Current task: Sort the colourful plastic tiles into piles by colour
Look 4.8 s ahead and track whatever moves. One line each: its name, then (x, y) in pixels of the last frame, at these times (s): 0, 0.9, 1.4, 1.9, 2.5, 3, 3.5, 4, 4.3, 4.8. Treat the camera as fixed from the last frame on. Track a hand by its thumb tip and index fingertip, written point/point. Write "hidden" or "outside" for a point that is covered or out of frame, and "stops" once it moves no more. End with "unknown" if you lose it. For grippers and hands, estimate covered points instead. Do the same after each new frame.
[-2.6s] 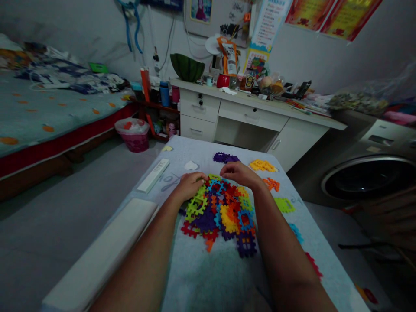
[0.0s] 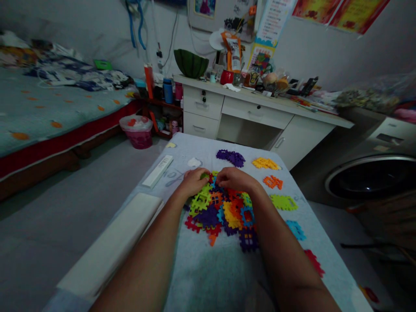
blue window tile: hidden hidden (223, 180) (223, 180) (223, 180) (223, 180) (223, 180) (221, 181) (221, 173) (258, 176)
left hand: (207, 179)/(211, 176) (208, 181)/(215, 179) (212, 181)/(213, 186) (206, 177)/(212, 177) (203, 177)/(208, 175) (200, 176)/(205, 175) (200, 175)/(205, 173) (202, 176)/(206, 174) (205, 177)/(209, 174) (208, 179)/(213, 177)
right hand: (222, 185)/(218, 187) (235, 160)/(236, 157) (238, 163)/(233, 159) (240, 165)/(233, 158) (235, 168)/(230, 164) (235, 176)/(228, 175) (226, 172)/(222, 166) (225, 176)/(222, 174) (226, 171)/(223, 168) (263, 170)/(260, 164)

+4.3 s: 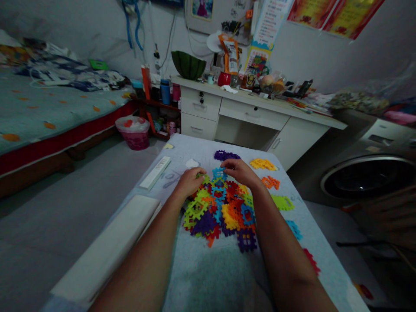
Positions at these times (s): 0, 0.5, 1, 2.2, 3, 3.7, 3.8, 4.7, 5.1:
blue window tile: (219, 174) (255, 177) (306, 231) (295, 229) (303, 235) hidden hidden hidden hidden
blue square frame tile: (248, 214) (248, 214) (248, 214) (248, 214) (252, 216) (310, 234) (314, 244) (307, 230) (300, 231)
left hand: (203, 178)/(207, 175) (206, 181)/(211, 178) (204, 180)/(205, 178) (204, 181)/(203, 177) (201, 176)/(202, 174) (200, 198)/(198, 189) stops
right hand: (224, 172)/(221, 170) (260, 171)/(257, 165) (310, 227)/(307, 222) (305, 223)/(302, 219) (245, 220)/(248, 216) (317, 235)/(311, 227) (323, 247)/(316, 238) (312, 230)/(310, 225) (305, 220)/(302, 215)

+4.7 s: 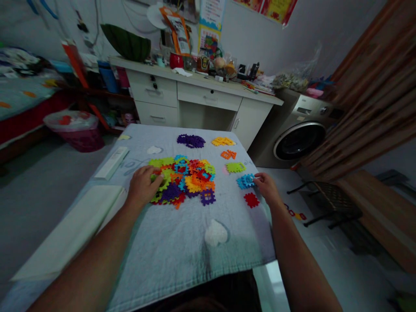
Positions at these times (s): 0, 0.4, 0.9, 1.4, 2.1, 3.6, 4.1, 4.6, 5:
lime green plastic tile: (210, 170) (210, 170) (212, 170) (243, 163) (239, 165) (239, 165) hidden hidden hidden
yellow plastic tile: hidden (203, 163) (203, 163) (203, 163) (203, 163) (206, 155) (223, 137) (219, 138) (216, 138)
left hand: (162, 175)/(160, 172) (162, 175)/(161, 172) (160, 174)/(162, 171) (160, 173)/(162, 172) (160, 173)/(163, 172) (156, 168)/(159, 166) (157, 169)/(158, 165) (154, 174)/(153, 160) (156, 175)/(154, 160)
right hand: (253, 179)/(254, 177) (250, 174)/(249, 172) (213, 175)/(209, 166) (242, 164)/(245, 162) (209, 167)/(205, 162) (214, 154)/(212, 159) (228, 138)/(228, 139) unknown

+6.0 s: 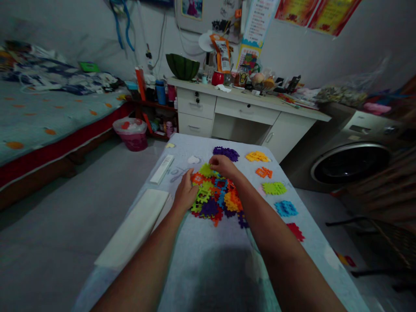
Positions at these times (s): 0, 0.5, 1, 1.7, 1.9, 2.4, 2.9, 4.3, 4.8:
lime green square tile: (208, 171) (276, 174) (271, 188) (276, 187) stops
orange plastic tile: hidden hidden (237, 178) (235, 177) (237, 177) (261, 169) (263, 172) stops
red triangular tile: hidden hidden hidden hidden hidden (231, 178) (231, 178) (232, 178) (245, 174)
right hand: (214, 168)/(211, 167) (280, 176)/(282, 175) (277, 189)/(276, 189) (241, 180)/(237, 177) (243, 178)/(241, 178) (267, 170)/(265, 168) (271, 173)/(268, 171) (235, 179)/(231, 175) (249, 172)/(248, 170)

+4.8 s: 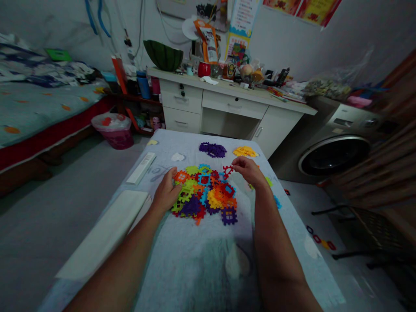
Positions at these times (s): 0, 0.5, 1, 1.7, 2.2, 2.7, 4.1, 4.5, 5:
red triangular tile: (228, 171) (272, 204) (280, 219) stops
small red square tile: (228, 189) (228, 189) (228, 189) (229, 190) (238, 187) (269, 217) (273, 223) stops
purple window tile: (229, 215) (229, 215) (229, 215) (229, 215) (229, 215) (229, 215) (231, 216) (226, 167) (212, 151)
right hand: (232, 168)/(232, 166) (276, 197)/(275, 197) (286, 213)/(284, 214) (227, 197)/(228, 191) (245, 188)/(241, 189) (278, 217)/(277, 219) (237, 215)/(233, 212) (232, 168)/(234, 166) (216, 152)/(217, 150)

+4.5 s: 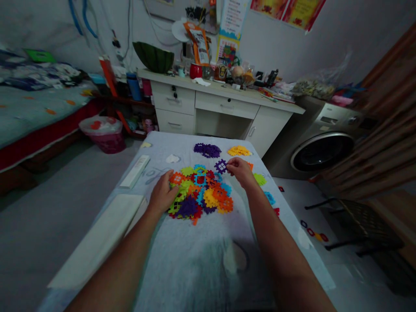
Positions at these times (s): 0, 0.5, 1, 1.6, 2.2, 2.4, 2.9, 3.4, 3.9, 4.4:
purple window tile: (221, 166) (207, 151) (208, 151) (208, 151) hidden hidden hidden hidden hidden hidden
blue window tile: (200, 168) (200, 168) (200, 168) (199, 168) (220, 166) (245, 178) (260, 199) (267, 201) stops
red plastic tile: (210, 175) (210, 175) (210, 175) (210, 175) (210, 175) (210, 175) (210, 175) (210, 175) (214, 178) (237, 163)
right hand: (226, 167)/(228, 165) (211, 152)/(212, 151) (211, 157)/(209, 153) (205, 169)/(201, 164) (226, 166)/(224, 162) (249, 174)/(247, 172) (264, 194)/(260, 192) (241, 188)/(238, 185) (219, 183)/(214, 184) (243, 167)/(240, 167)

